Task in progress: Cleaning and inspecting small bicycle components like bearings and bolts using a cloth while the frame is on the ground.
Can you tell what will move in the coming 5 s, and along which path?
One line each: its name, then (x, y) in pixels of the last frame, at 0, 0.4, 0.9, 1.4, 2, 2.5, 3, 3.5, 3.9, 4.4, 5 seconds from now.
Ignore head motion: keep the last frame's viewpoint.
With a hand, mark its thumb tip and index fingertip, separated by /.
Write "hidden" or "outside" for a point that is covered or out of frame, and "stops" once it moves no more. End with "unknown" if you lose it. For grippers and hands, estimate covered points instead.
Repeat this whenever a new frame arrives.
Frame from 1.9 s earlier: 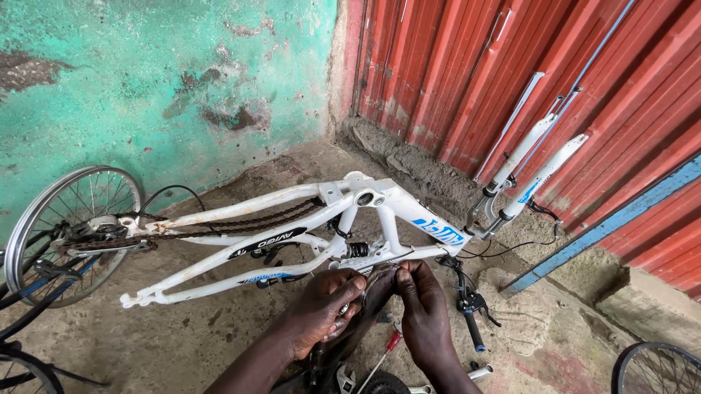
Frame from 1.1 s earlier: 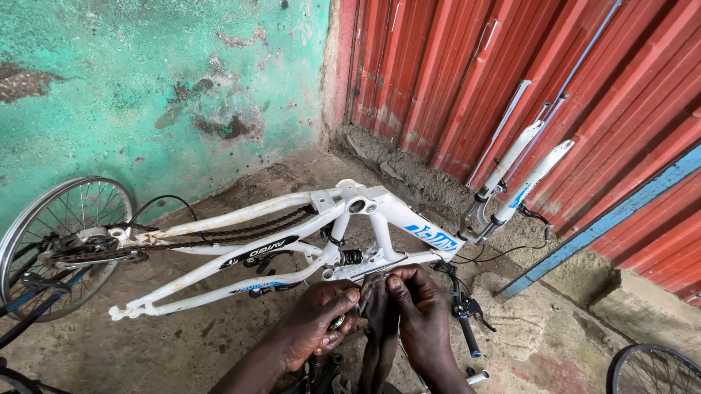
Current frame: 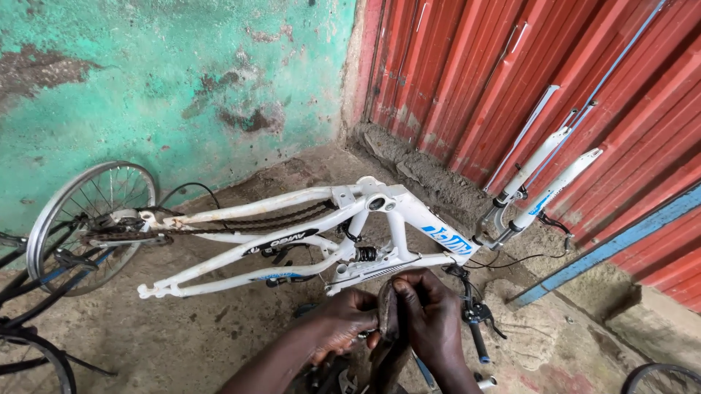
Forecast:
dark greasy cloth: (389, 334) (385, 324) (382, 334) (395, 343) (392, 324) (396, 304) (394, 325) (405, 359) (379, 361) (386, 370) (383, 364)
metal bearing cups with bearings: (359, 301) (356, 295) (363, 291) hidden hidden (353, 280) (363, 285) (372, 292) (374, 298) (372, 310) (373, 301)
left hand: (392, 315)/(384, 328) (378, 311)/(374, 305) (366, 294)/(364, 293) (370, 286)/(368, 294) (380, 291)/(373, 296) (374, 294)/(367, 281) (369, 302)/(369, 274) (372, 302)/(377, 293) (373, 322)/(382, 293) (377, 297)/(368, 322) (384, 326)/(381, 305)
right hand: (398, 288)/(395, 287) (396, 287)/(393, 287) (404, 282)/(398, 293) (391, 295)/(385, 302) (393, 294)/(383, 290) (429, 284)/(409, 262) (400, 295)/(387, 292) (388, 309)/(375, 306) (387, 311)/(379, 303) (383, 323)/(373, 327) (391, 312)/(379, 308)

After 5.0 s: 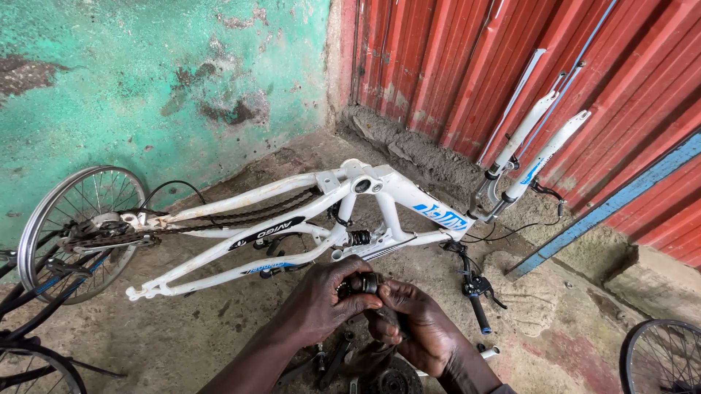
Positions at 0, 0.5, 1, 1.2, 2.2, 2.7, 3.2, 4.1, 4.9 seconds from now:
dark greasy cloth: (378, 345) (373, 347) (385, 317) (384, 336) (383, 323) (374, 323) (380, 305) (366, 310) (371, 315)
metal bearing cups with bearings: (363, 283) (364, 281) (368, 282) (372, 287) (365, 283) (340, 257) (358, 258) (352, 244) (344, 243)
left hand: (376, 307)/(371, 287) (379, 304)/(374, 283) (385, 299)/(377, 283) (385, 307)/(374, 287) (380, 303)/(374, 283) (356, 276)/(354, 250) (357, 269)/(359, 270) (358, 255)/(361, 251) (354, 260)/(351, 245)
right hand: (382, 293)/(370, 290) (382, 284)/(369, 290) (396, 273)/(372, 292) (427, 264)/(368, 286) (399, 271)/(375, 273) (388, 285)/(381, 279) (404, 270)/(391, 266) (399, 261)/(378, 263) (384, 276)/(376, 258)

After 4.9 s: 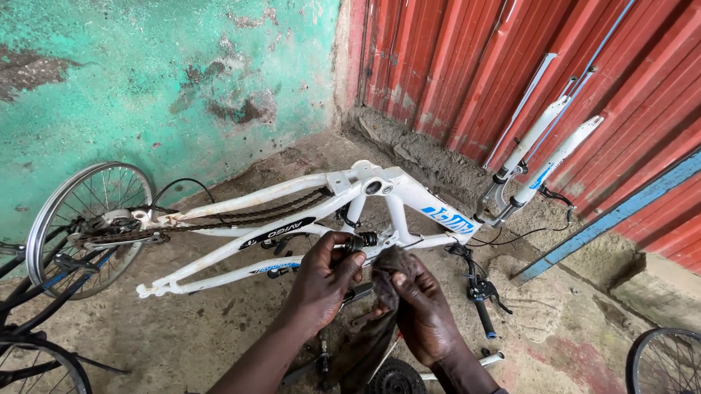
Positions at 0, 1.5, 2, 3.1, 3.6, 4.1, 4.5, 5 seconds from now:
dark greasy cloth: (379, 317) (391, 331) (396, 319) (404, 301) (394, 340) (397, 326) (393, 334) (394, 325)
metal bearing cups with bearings: (352, 244) (364, 276) (370, 272) (378, 284) (377, 289) (371, 291) (375, 282) (373, 273)
left hand: (362, 261)/(359, 246) (378, 276)/(378, 271) (375, 281)/(380, 269) (369, 273)/(380, 274) (374, 277)/(373, 285) (368, 272)/(368, 283) (374, 281)/(370, 280) (379, 283)/(380, 269)
right hand: (392, 278)/(384, 260) (392, 280)/(391, 269) (388, 287)/(382, 284) (401, 280)/(406, 268) (386, 290)/(387, 289) (384, 286)/(379, 287) (386, 288)/(386, 284) (392, 280)/(389, 273)

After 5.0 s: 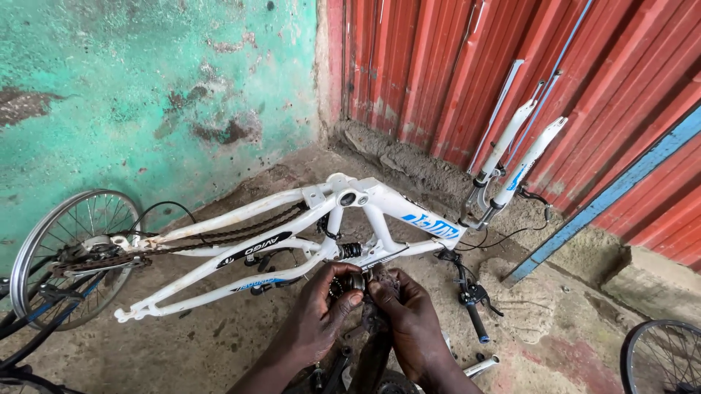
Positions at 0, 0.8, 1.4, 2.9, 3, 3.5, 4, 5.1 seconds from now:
dark greasy cloth: (376, 334) (373, 356) (350, 370) (376, 348) (381, 351) (368, 369) (341, 370) (337, 374)
metal bearing cups with bearings: (352, 283) (345, 291) (336, 308) (363, 300) (367, 299) (354, 315) (325, 311) (327, 303)
left hand: (358, 292)/(360, 278) (351, 300)/(340, 309) (332, 309)/(328, 316) (360, 297)/(368, 308) (361, 296)/(370, 307) (358, 311)/(361, 314) (324, 309)/(331, 317) (325, 295)/(329, 315)
right hand: (372, 288)/(369, 282) (361, 297)/(353, 292) (330, 337)/(339, 312) (385, 309)/(371, 287) (391, 314)/(377, 287) (384, 309)/(376, 308) (329, 322)/(332, 314) (333, 337)/(323, 311)

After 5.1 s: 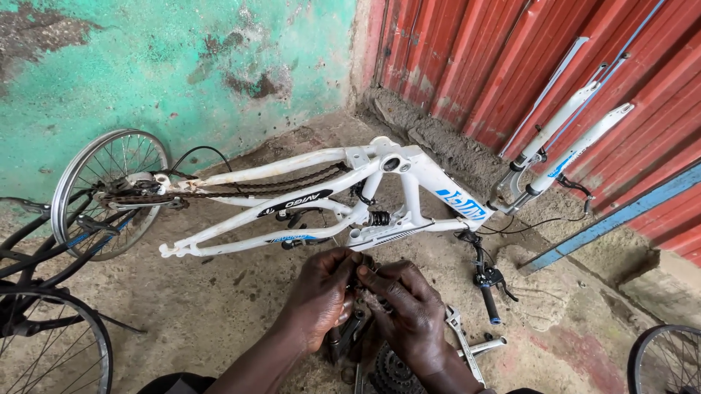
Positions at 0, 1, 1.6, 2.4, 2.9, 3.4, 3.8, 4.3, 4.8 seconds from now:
dark greasy cloth: (370, 334) (380, 328) (390, 331) (377, 306) (423, 306) (394, 332) (399, 329) (404, 326) (404, 326)
metal bearing cups with bearings: (363, 267) (366, 265) (355, 272) (377, 245) (368, 260) (327, 252) (318, 234) (284, 222) (356, 263)
dark metal bottom bracket spindle: hidden hidden hidden (354, 334) (358, 339) (342, 335) (341, 326) (371, 257) (390, 242)
left hand: (360, 259)/(363, 278) (366, 260)/(373, 271) (346, 269)/(363, 273) (366, 248)/(383, 262) (375, 259)/(389, 267) (330, 251)/(349, 252) (321, 231)/(340, 227) (288, 224)/(297, 213) (351, 258)/(355, 252)
right hand: (367, 300)/(362, 273) (368, 274)/(372, 275) (388, 280)/(387, 287) (373, 279)/(371, 281) (441, 254)/(412, 264) (374, 290)/(378, 307) (351, 304)/(341, 319) (381, 266)/(377, 291) (410, 239)/(388, 275)

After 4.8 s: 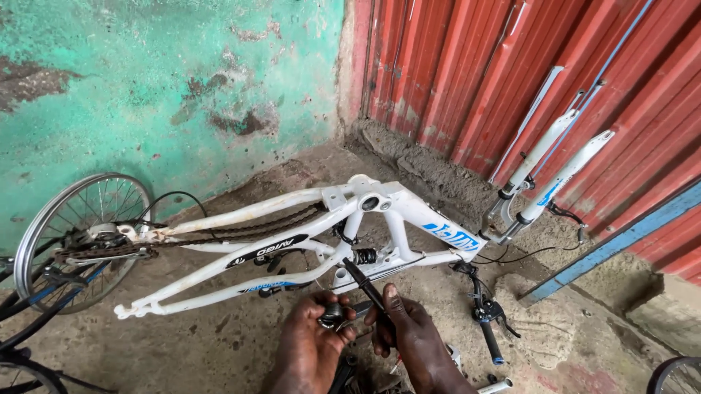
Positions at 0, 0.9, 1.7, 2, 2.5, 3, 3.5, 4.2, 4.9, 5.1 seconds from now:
dark greasy cloth: (383, 386) outside (377, 312) (343, 329) (367, 302) (351, 325) (313, 320) (323, 325) (357, 343) (389, 346)
metal bearing cups with bearings: (332, 315) (306, 312) (322, 312) (329, 312) (324, 314) hidden hidden hidden hidden (305, 322)
dark metal bottom bracket spindle: (369, 290) (278, 297) (296, 284) (303, 279) (299, 279) (304, 278) (282, 285) (295, 278) (296, 281) (285, 282)
left hand: (326, 310)/(332, 303) (296, 282)/(309, 297) (307, 263)/(344, 288) (335, 280)/(355, 277) (333, 279)/(348, 282) (336, 279)/(345, 275) (353, 291)/(356, 280) (328, 273)/(346, 275) (317, 273)/(341, 294) (305, 267)/(337, 291)
right hand: (390, 287)/(368, 328) outside/(395, 374) (467, 334)/(429, 315) (378, 359)/(380, 365) (410, 290)/(396, 295) (378, 374)/(355, 341) (354, 336)/(340, 352) (389, 309)/(383, 299) (384, 341)/(375, 332) (377, 340)/(366, 334)

